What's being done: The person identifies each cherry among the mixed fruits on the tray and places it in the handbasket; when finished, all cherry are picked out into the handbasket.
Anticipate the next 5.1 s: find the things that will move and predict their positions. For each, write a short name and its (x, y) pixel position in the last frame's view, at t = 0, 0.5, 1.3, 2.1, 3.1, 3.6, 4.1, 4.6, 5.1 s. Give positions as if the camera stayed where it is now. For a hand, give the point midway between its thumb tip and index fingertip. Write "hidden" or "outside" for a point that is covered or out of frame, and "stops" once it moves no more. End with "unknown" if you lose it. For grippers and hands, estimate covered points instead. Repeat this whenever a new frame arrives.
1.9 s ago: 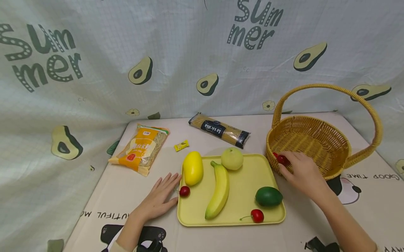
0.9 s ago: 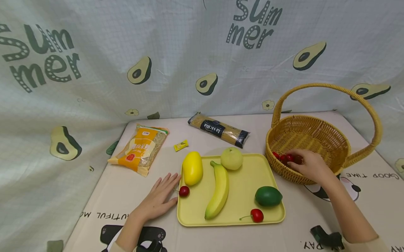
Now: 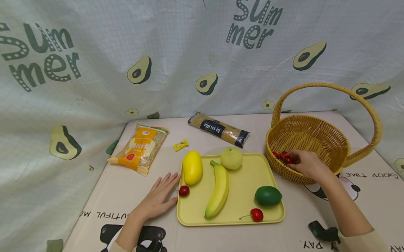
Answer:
dark red cherry: (184, 190) (184, 190) (184, 190) (184, 190) (184, 190) (183, 191) (186, 190) (187, 201) (184, 208)
right hand: (284, 161) (283, 161) (277, 154) (230, 170) (188, 195) (182, 198) (183, 198) (186, 203) (179, 206)

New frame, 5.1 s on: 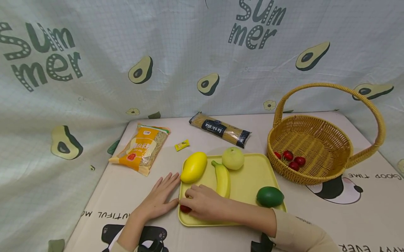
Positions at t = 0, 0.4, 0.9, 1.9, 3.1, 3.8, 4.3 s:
dark red cherry: (186, 208) (190, 206) (197, 203) (219, 180) (275, 147) (288, 151) (289, 152)
right hand: (180, 207) (185, 205) (194, 202) (216, 180) (272, 150) (280, 156) (282, 156)

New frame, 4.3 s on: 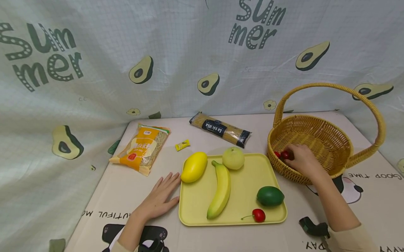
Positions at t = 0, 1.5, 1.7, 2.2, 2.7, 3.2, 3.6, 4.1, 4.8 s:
right hand: (282, 156) (279, 156) (274, 162) (261, 187) (254, 204) (250, 222) (252, 222) (252, 220) (255, 218)

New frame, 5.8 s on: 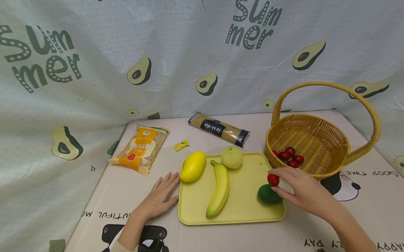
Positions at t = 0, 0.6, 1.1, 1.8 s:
bright red cherry with green stem: (273, 179) (289, 155) (287, 153) (283, 157)
right hand: (267, 182) (285, 158) (281, 155) (279, 160)

